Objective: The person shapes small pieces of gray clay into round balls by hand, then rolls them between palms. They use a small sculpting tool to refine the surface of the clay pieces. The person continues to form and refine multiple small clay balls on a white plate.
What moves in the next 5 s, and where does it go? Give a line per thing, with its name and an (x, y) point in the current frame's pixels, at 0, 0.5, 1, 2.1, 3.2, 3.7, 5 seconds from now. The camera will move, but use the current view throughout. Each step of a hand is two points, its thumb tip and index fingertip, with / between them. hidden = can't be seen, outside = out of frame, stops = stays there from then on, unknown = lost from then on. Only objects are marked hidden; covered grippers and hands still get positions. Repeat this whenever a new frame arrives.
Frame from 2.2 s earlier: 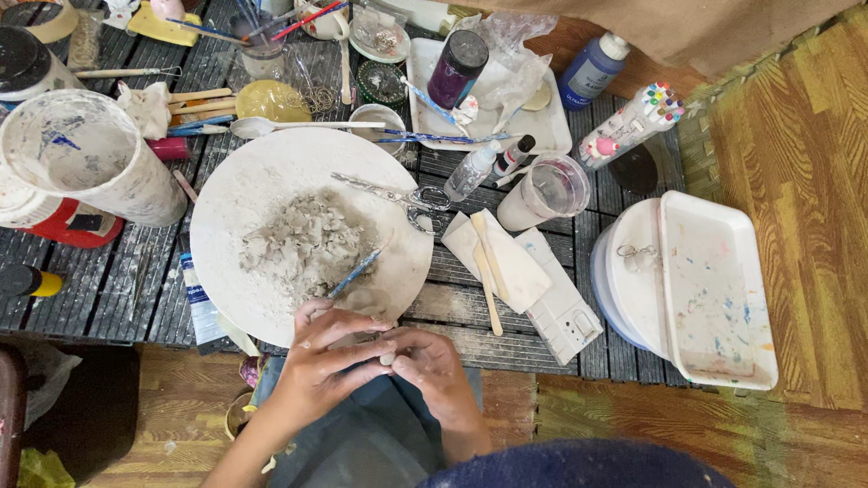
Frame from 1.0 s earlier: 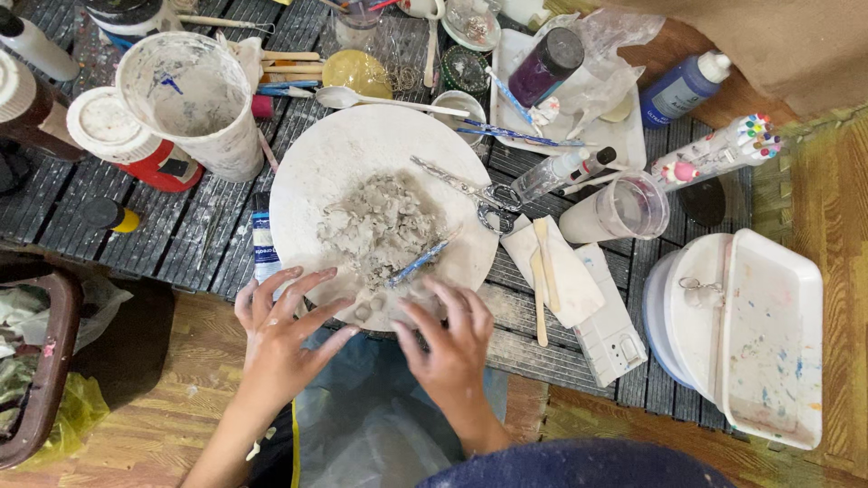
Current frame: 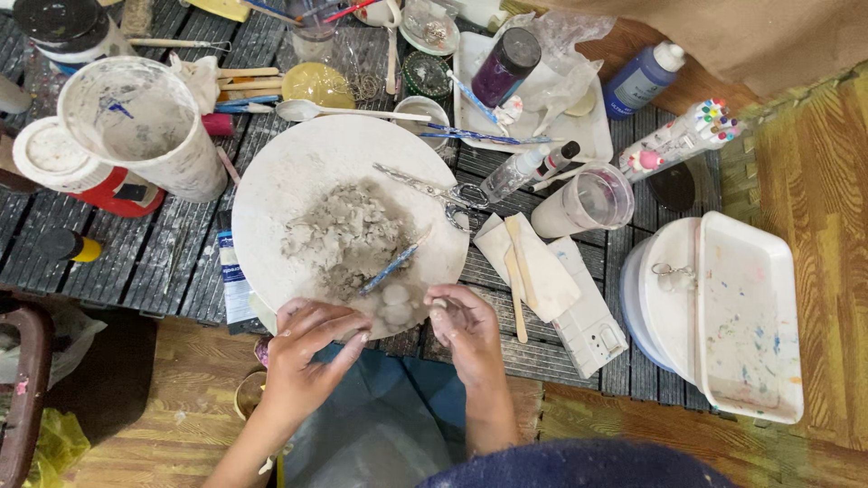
small gray clay piece: (438, 304) (428, 310) (417, 336) (409, 344) stops
left hand: (363, 339)/(364, 316) (369, 334)/(370, 312) (377, 353)/(367, 322) (406, 369)/(409, 343) (403, 376)/(413, 351) (405, 380)/(407, 347) (403, 363)/(410, 337)
right hand: (437, 312)/(436, 296) (439, 326)/(438, 301) (418, 350)/(425, 326) (415, 357)/(419, 337) (410, 359)/(417, 330) (416, 354)/(423, 327) (418, 351)/(428, 332)

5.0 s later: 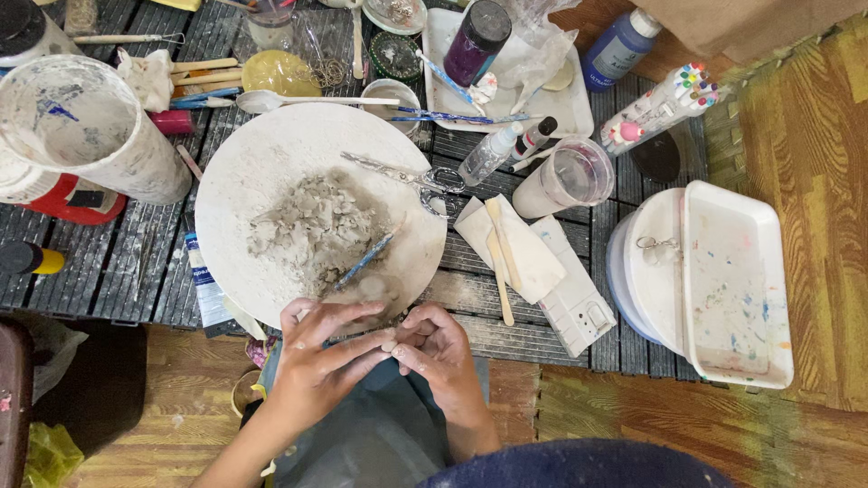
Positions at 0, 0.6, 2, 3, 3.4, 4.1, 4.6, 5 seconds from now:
small gray clay piece: (389, 344) (382, 342) (345, 289) (350, 288) (349, 287) (346, 288) (314, 316) (360, 338)
left hand: (382, 359)/(387, 332) (376, 368)/(379, 337) (338, 303)/(333, 279) (350, 301)/(338, 273) (345, 305)/(339, 285) (345, 302)/(338, 281) (315, 328)/(311, 308) (353, 352)/(349, 331)
right hand: (399, 345)/(408, 325) (391, 347)/(399, 330) (395, 280)/(389, 263) (400, 279)/(403, 267) (397, 284)/(396, 268) (393, 286)/(396, 270) (409, 282)/(409, 269) (377, 337)/(372, 321)

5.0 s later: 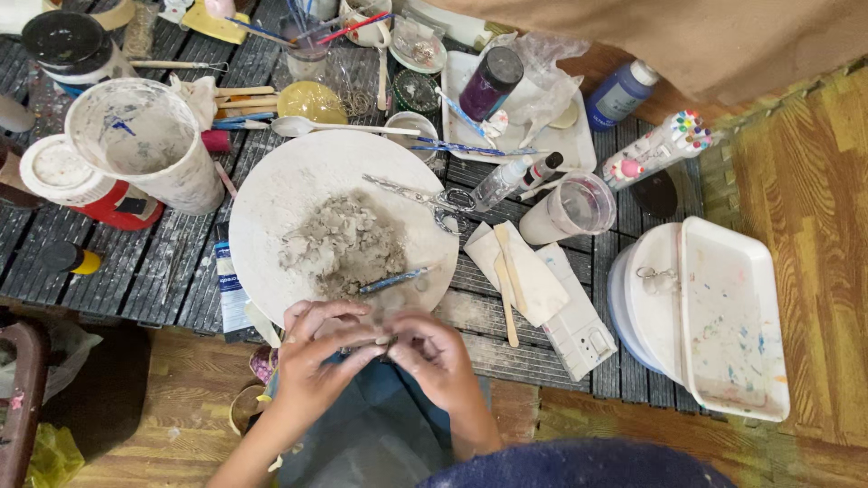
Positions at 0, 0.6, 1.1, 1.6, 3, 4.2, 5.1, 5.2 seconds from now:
small gray clay piece: (382, 343) (389, 347) (387, 346) (384, 345) (383, 351) (386, 354) (385, 361) (386, 361)
left hand: (375, 355)/(374, 335) (387, 366)/(390, 338) (382, 359)/(384, 336) (381, 362)/(382, 335) (382, 365)/(382, 342) (386, 370)/(385, 344) stops
right hand: (397, 344)/(392, 329) (393, 352)/(390, 346) (393, 349)/(387, 344) (393, 353)/(390, 349) (396, 351)/(392, 351) (399, 355)/(395, 350) (393, 363)/(392, 360) (393, 362)/(392, 361)

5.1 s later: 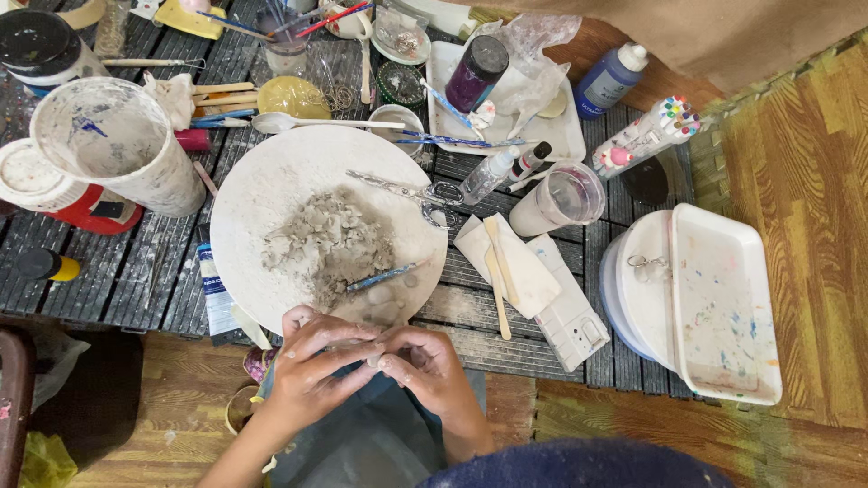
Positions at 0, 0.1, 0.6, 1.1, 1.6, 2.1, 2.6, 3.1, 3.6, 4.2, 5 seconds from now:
small gray clay ball: hidden hidden hidden hidden hidden hidden hidden (364, 350) (366, 361) (293, 323) (306, 326)
left hand: (381, 366)/(377, 345) (381, 367)/(378, 345) (382, 379)/(380, 345) (382, 376)/(379, 344) (373, 366)/(371, 347) (297, 360)/(287, 338) (312, 345)/(302, 322) (359, 353)/(357, 335) (360, 362)/(359, 349) (303, 336)/(294, 315) (307, 338)/(301, 315)
right hand: (385, 360)/(383, 357) (384, 359)/(383, 358) (388, 357)/(384, 353) (390, 354)/(384, 353) (385, 351)/(383, 351) (409, 335)/(407, 331) (412, 333)/(428, 314) (379, 362)/(382, 354) (380, 363)/(385, 354) (360, 252)/(365, 245) (393, 301)/(404, 287)

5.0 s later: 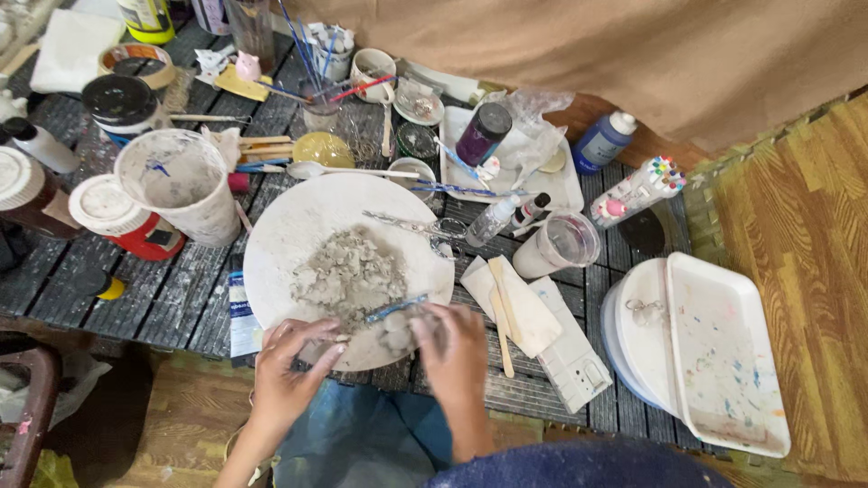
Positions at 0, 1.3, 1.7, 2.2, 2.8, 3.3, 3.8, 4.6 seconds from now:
gray clay figure of joined balls: (396, 333) (407, 348) (407, 349) (406, 349) (405, 344) (401, 343) (399, 340) (409, 333)
small gray clay ball: (339, 338) (390, 355) (394, 352) (396, 351) (389, 346) (387, 344) (386, 339) (400, 323)
left hand: (339, 350)/(335, 327) (383, 363)/(382, 344) (389, 362)/(391, 341) (389, 362)/(395, 342) (383, 367)/(378, 330) (381, 349)/(382, 334) (382, 343)/(382, 330) (352, 354)/(353, 338)
right hand: (417, 320)/(428, 308) (407, 360)/(415, 332) (405, 360)/(415, 332) (402, 360)/(413, 335) (402, 354)/(411, 328) (398, 353)/(407, 329) (397, 349)/(408, 326) (414, 335)/(419, 314)

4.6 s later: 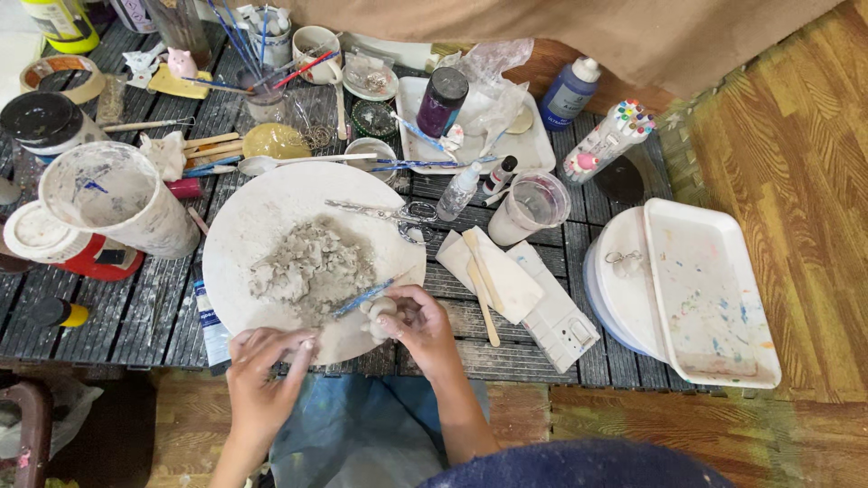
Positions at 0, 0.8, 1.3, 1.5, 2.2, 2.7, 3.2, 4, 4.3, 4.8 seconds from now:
gray clay figure of joined balls: (382, 317) (368, 332) (369, 331) (377, 330) (391, 339) (416, 330) (402, 342) (358, 339) (379, 340) (368, 342)
left hand: (316, 346)/(315, 330) (337, 344)/(342, 325) (331, 338)/(329, 302) (305, 313)/(295, 283) (365, 342)/(360, 324) (373, 316)/(368, 307) (395, 386)/(376, 316) (354, 365)/(339, 338) (372, 373)/(345, 338) (361, 363)/(364, 335)
right hand: (382, 319)/(387, 298) (369, 336)/(375, 312) (370, 336)/(376, 313) (377, 335)/(382, 312) (390, 353)/(397, 328) (414, 337)/(422, 315) (407, 351)/(410, 324) (381, 348)/(384, 313) (388, 345)/(383, 312) (379, 355)/(379, 312)

